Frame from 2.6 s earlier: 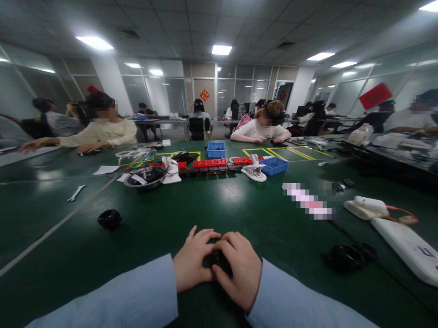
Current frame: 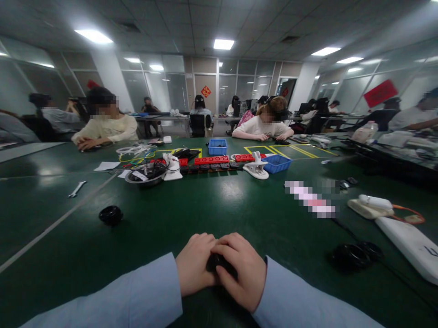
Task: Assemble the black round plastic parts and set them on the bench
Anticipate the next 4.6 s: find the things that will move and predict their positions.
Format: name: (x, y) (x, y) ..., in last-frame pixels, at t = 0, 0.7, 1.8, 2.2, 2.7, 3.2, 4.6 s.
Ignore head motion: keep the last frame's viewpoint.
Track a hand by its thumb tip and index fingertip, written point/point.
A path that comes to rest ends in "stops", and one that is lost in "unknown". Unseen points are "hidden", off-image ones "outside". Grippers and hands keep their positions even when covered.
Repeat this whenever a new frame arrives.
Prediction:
black plastic barrel with shiny rim: (215, 262) (217, 268) (210, 259) (217, 258) (225, 257) (225, 259) (222, 256)
black round plastic ring housing: (224, 265) hidden hidden hidden (237, 257) (233, 261) (231, 259)
left hand: (221, 271)/(221, 257) (225, 277)/(225, 253) (222, 276)/(225, 252) (224, 280)/(228, 249) (222, 271)/(225, 236) (226, 275)/(239, 257) (218, 270)/(234, 252)
right hand: (223, 267)/(210, 256) (230, 281)/(209, 270) (226, 281)/(209, 273) (226, 278)/(205, 271) (236, 277)/(226, 230) (220, 282)/(222, 253) (221, 276)/(219, 251)

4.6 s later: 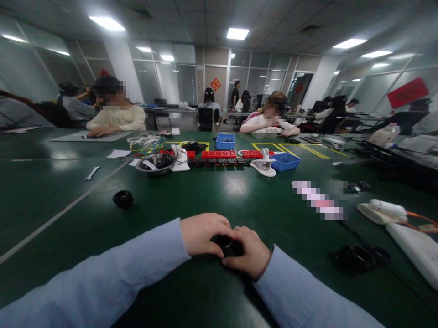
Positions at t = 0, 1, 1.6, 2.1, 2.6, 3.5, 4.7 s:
left hand: (222, 257)/(238, 242) (235, 258)/(224, 234) (216, 251)/(239, 250) (240, 256)/(222, 235) (247, 251)/(217, 231) (225, 257)/(234, 241) (219, 254)/(239, 241)
right hand: (224, 263)/(223, 241) (263, 261)/(247, 254) (225, 269)/(221, 243) (220, 259)/(225, 242) (220, 258)/(227, 244) (223, 264)/(222, 242) (223, 265)/(220, 239)

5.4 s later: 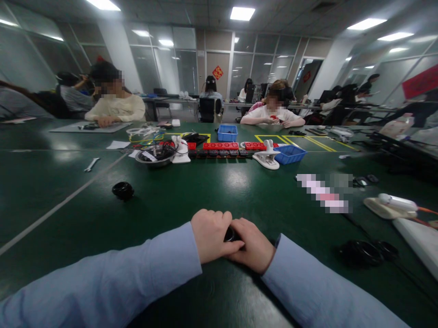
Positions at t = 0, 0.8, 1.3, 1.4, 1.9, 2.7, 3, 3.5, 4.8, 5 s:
left hand: (243, 243)/(226, 228) (221, 245)/(239, 237) (238, 248)/(226, 228) (242, 246)/(225, 227) (253, 253)/(222, 228) (223, 250)/(236, 234) (228, 255)/(235, 232) (241, 241)/(225, 230) (230, 257)/(231, 238) (238, 247)/(228, 236)
right hand: (223, 252)/(225, 236) (224, 256)/(223, 232) (224, 254)/(225, 236) (224, 253)/(225, 237) (223, 253)/(227, 238) (228, 261)/(224, 238) (226, 260)/(223, 236) (223, 257)/(227, 238) (223, 268)/(223, 241) (223, 268)/(225, 241)

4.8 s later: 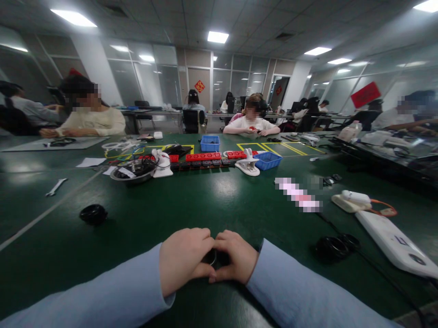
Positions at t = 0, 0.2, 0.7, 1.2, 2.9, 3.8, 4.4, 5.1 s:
black plastic barrel with shiny rim: (211, 257) (213, 255) (211, 253) (209, 256) (199, 257) (213, 255) (210, 260) (211, 260)
left hand: (213, 273)/(214, 251) (221, 261)/(210, 250) (234, 270)/(204, 249) (174, 192)/(173, 241) (208, 265)/(215, 251) (219, 267)/(206, 250) (211, 272)/(231, 253) (204, 269)/(221, 252)
right hand: (207, 286)/(207, 256) (207, 286)/(209, 256) (208, 277)/(212, 257) (207, 283)/(210, 258) unknown

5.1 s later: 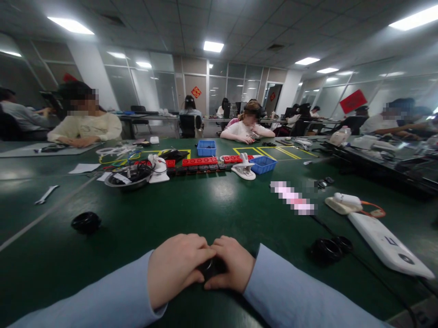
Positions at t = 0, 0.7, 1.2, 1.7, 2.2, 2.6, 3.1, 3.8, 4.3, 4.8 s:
black plastic barrel with shiny rim: (207, 267) (207, 262) (206, 262) (204, 262) (201, 264) (191, 265) (191, 241) stops
black round plastic ring housing: (217, 268) (217, 264) (217, 265) (216, 265) (208, 268) (213, 253) (230, 233) (221, 242) (220, 247) (219, 247)
left hand: (200, 277)/(217, 258) (219, 269)/(202, 256) (230, 273)/(195, 260) (212, 268)/(189, 258) (203, 298)/(207, 245) (202, 287)/(206, 256) (193, 252)/(195, 235) (195, 252)/(197, 233) stops
right hand: (203, 294)/(204, 261) (204, 294)/(208, 263) (203, 288)/(208, 263) (203, 298)/(202, 256) (193, 295)/(197, 242) (207, 267)/(203, 242) (224, 233)/(226, 213) (215, 250)/(212, 232) (213, 255)/(210, 238) (213, 257)/(209, 239)

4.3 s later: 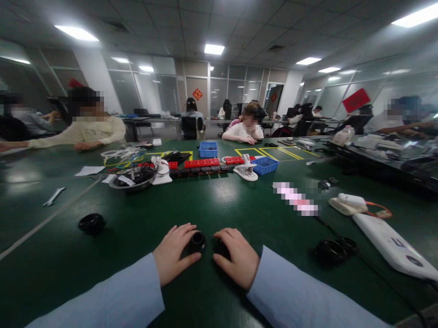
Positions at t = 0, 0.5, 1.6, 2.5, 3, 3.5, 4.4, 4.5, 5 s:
black plastic barrel with shiny rim: (196, 242) (197, 243) (197, 243) (197, 242) (196, 241) (162, 221) (122, 221) stops
left hand: (198, 253)/(200, 232) (198, 253)/(200, 232) (198, 251)/(199, 232) (197, 252)/(199, 233) (198, 251)/(196, 235) (174, 223)/(158, 224) (137, 228)/(125, 239) (159, 236)/(146, 249) (204, 263)/(207, 255)
right hand: (216, 256)/(213, 239) (216, 257)/(212, 239) (220, 257)/(212, 238) (218, 258)/(212, 238) (218, 258)/(212, 238) (219, 257)/(211, 238) (220, 257)/(212, 238) (223, 257)/(213, 237) (215, 249)/(218, 227)

